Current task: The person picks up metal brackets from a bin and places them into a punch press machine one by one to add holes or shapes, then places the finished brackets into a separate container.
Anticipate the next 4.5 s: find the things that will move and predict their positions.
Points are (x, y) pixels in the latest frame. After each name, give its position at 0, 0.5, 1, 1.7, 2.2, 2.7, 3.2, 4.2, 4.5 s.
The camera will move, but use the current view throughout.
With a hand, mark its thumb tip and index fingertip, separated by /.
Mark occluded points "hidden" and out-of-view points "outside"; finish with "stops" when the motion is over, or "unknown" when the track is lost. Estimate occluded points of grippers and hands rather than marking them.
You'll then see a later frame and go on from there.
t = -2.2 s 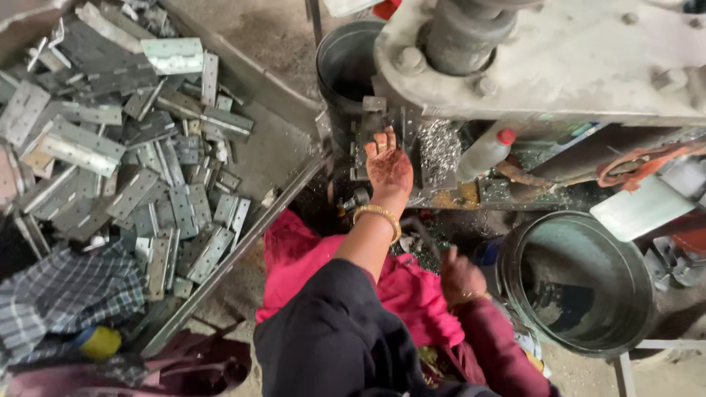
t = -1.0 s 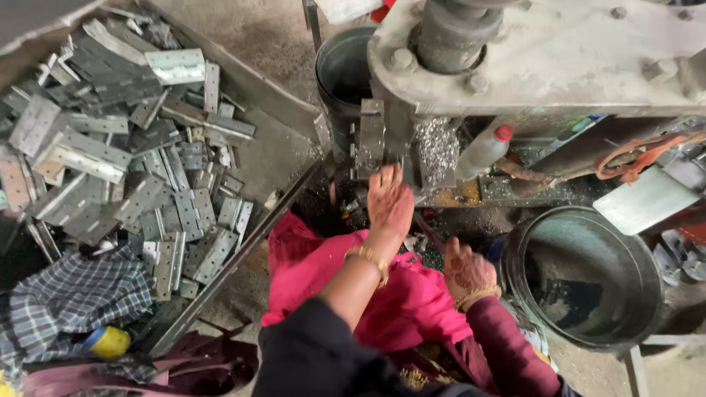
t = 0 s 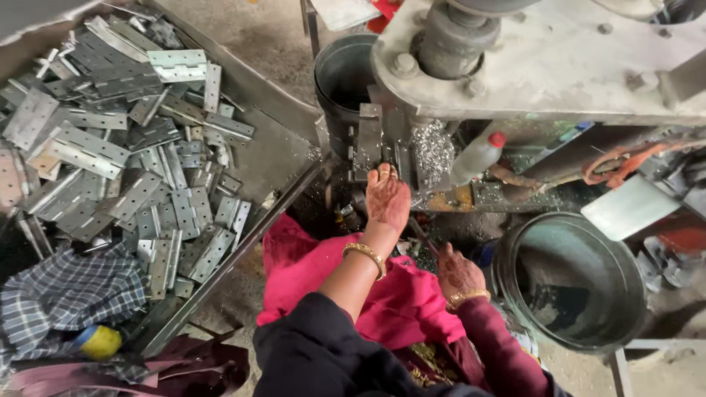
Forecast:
bent metal lever handle: (425, 239) (422, 249) (425, 245) (433, 239) (455, 251) (441, 224) (433, 245) stops
dark steel hinge: (390, 158) (391, 146) (394, 137) hidden hidden hidden hidden hidden hidden
perforated steel hinge: (211, 256) (211, 256) (211, 256) (211, 256) (318, 197) (405, 178) (399, 153) (400, 149) (397, 137)
perforated steel hinge: (232, 216) (232, 216) (232, 216) (282, 198) (321, 184) hidden hidden hidden hidden
left hand: (398, 191)/(395, 190) (400, 177)/(398, 178) (395, 170)/(393, 164) (288, 196)/(274, 187) (314, 187)/(312, 169) (409, 199)/(415, 187) (405, 177)/(400, 167) (403, 176)/(398, 168) (402, 172)/(398, 163)
right hand: (441, 267)/(448, 258) (439, 271)/(445, 258) (438, 271)/(444, 260) (454, 266)/(457, 266) (413, 246)/(424, 223) (454, 239)/(460, 217) (450, 269)/(455, 259) (454, 267)/(459, 256) (447, 268)/(454, 261)

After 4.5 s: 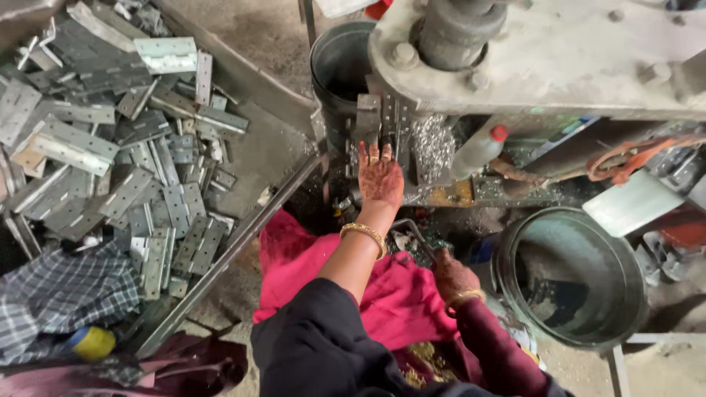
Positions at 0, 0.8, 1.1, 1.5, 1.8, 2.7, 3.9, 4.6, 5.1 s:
bent metal lever handle: (421, 238) (418, 239) (429, 232) (424, 228) (427, 225) (426, 243) (431, 235) (432, 241) (430, 258)
perforated steel hinge: hidden hidden (408, 192) (395, 166) (390, 157) (387, 148) (393, 124) hidden hidden
grey steel hinge: (222, 119) (222, 119) (222, 119) (222, 119) (222, 119) (222, 119) (222, 119) (222, 119) (224, 143)
left hand: (394, 166)/(389, 158) (389, 161)/(388, 146) (394, 200)/(397, 190) (393, 183)/(389, 174) (394, 184)/(388, 171) (390, 180)/(388, 170) (394, 154)/(391, 143) (397, 137)/(388, 121) (240, 147)/(240, 134)
right hand: (438, 264)/(445, 256) (435, 266)/(439, 256) (438, 250)/(448, 241) (441, 252)/(447, 240) (449, 242)/(451, 228) (439, 270)/(446, 262) (446, 262)/(454, 256) (445, 266)/(444, 261) (444, 291)/(451, 272)

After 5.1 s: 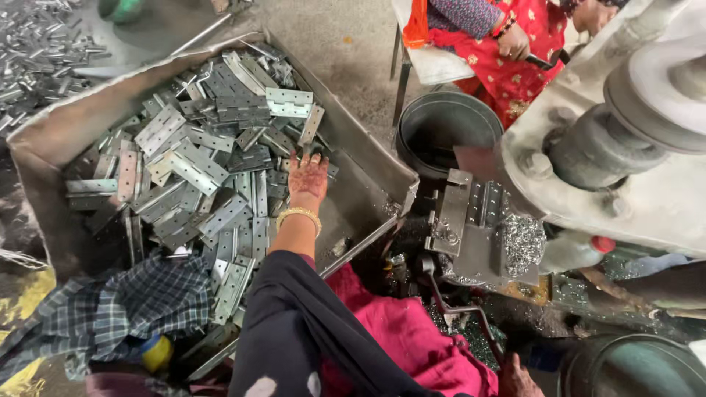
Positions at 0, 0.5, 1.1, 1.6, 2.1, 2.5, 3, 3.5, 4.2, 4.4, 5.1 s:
bent metal lever handle: (483, 324) (485, 301) (492, 305) (477, 305) (480, 306) (479, 297) (476, 297) (488, 305) (488, 301) (476, 299) (477, 300)
grey steel hinge: (318, 168) (375, 196) (506, 229) (506, 222) (515, 219) (511, 207) (506, 204) hidden hidden hidden hidden
dark steel hinge: hidden hidden hidden hidden hidden hidden hidden (479, 229) (472, 222) (467, 205) (472, 194)
left hand: (321, 167)/(323, 154) (364, 194)/(361, 176) (475, 238)/(472, 224) (473, 239)/(471, 223) (477, 231)/(475, 216) (474, 225)/(473, 210) (468, 226)/(467, 215) (464, 256)/(467, 240) (466, 255)/(462, 238) (468, 237)/(463, 224) (471, 228)/(467, 220)
right hand: (493, 367)/(504, 347) (505, 334)/(500, 341) (507, 335)/(514, 323) (493, 338)/(502, 328) (494, 344)/(501, 332) (496, 337)/(504, 326) (497, 347)/(506, 324) (501, 343)/(513, 327) (508, 335)/(511, 317) (498, 337)/(501, 326) (493, 343)/(501, 335)

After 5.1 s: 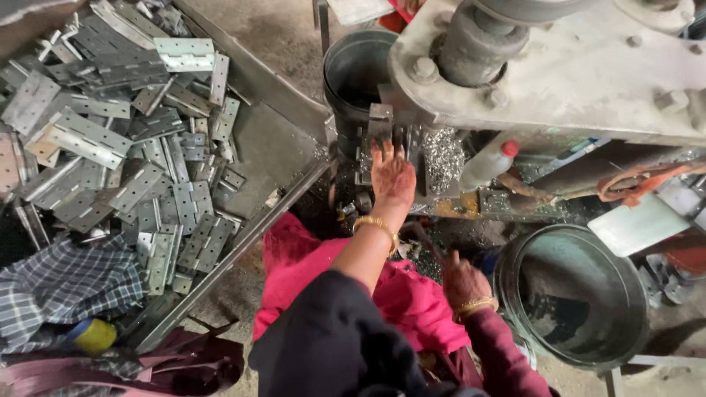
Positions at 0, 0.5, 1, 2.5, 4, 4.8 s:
bent metal lever handle: (428, 243) (426, 245) (436, 247) (476, 251) (432, 248) (431, 251)
shiny silver hinge: (184, 53) (184, 53) (184, 53) (414, 217) (406, 150) (411, 133)
folded silver hinge: (218, 78) (218, 78) (218, 78) (397, 227) hidden hidden
left hand: (404, 173)/(400, 168) (405, 170)/(399, 156) (290, 132)/(274, 120) (388, 215)/(391, 205) (404, 181)/(400, 173) (406, 168)/(404, 159)
right hand: (447, 277)/(454, 269) (444, 273)/(450, 264) (452, 282)/(453, 263) (418, 229)/(416, 224) (448, 279)/(456, 263) (446, 281)/(454, 264)

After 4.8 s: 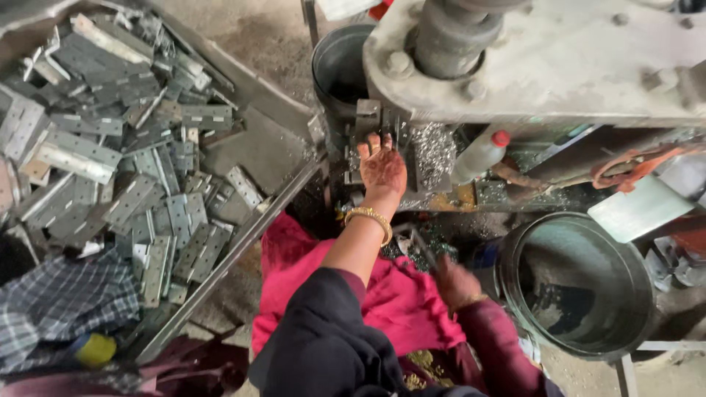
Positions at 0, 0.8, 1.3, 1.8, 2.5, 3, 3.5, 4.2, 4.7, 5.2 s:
bent metal lever handle: (422, 245) (432, 239) (427, 234) (420, 239) (422, 243) (421, 241) (412, 249) (395, 266) (423, 231) (423, 231)
folded silver hinge: hidden (418, 155) (385, 156) (386, 149) (387, 141) (384, 135) hidden hidden hidden hidden
left hand: (390, 164)/(388, 155) (429, 171)/(428, 166) (392, 187)/(388, 182) (392, 182)/(388, 171) (392, 176)/(389, 171) (390, 168)/(387, 155) (391, 167)/(389, 152) (318, 165)/(312, 149) unknown
right hand: (438, 273)/(446, 256) (436, 258)/(447, 242) (442, 252)/(449, 244) (438, 267)/(445, 256) (436, 273)/(446, 265) (434, 269)/(445, 260) (432, 267)/(433, 270) (408, 291)/(413, 272) (379, 246)/(383, 228) (363, 249)/(361, 223)

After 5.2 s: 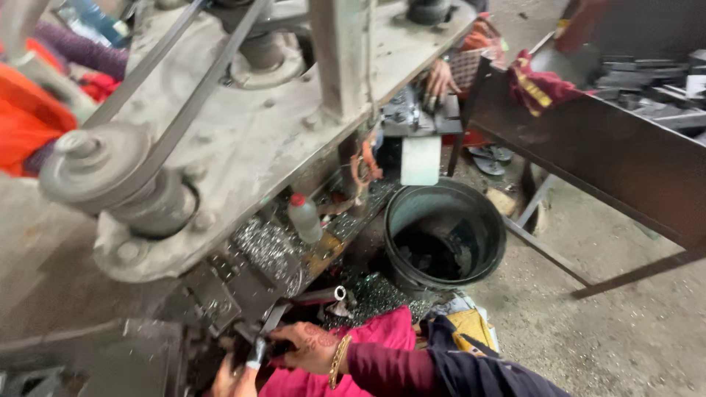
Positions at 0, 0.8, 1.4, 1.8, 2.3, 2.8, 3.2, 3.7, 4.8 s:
bent metal lever handle: (311, 298) (332, 295) (343, 297) (345, 303) (346, 301) (342, 297) (341, 297) (336, 300) (317, 295)
perforated steel hinge: hidden (253, 278) (242, 257) (242, 258) (239, 246) hidden hidden hidden hidden
perforated steel hinge: hidden hidden hidden hidden hidden (291, 297) (255, 278) (263, 274) (234, 293)
right hand: (282, 359)/(267, 339) (357, 302)/(356, 287) (368, 309)/(372, 299) (368, 317)/(373, 305) (367, 314)/(374, 309) (362, 309)/(357, 281) (362, 310)/(354, 285) (354, 312)/(354, 295) (334, 301)/(336, 287)

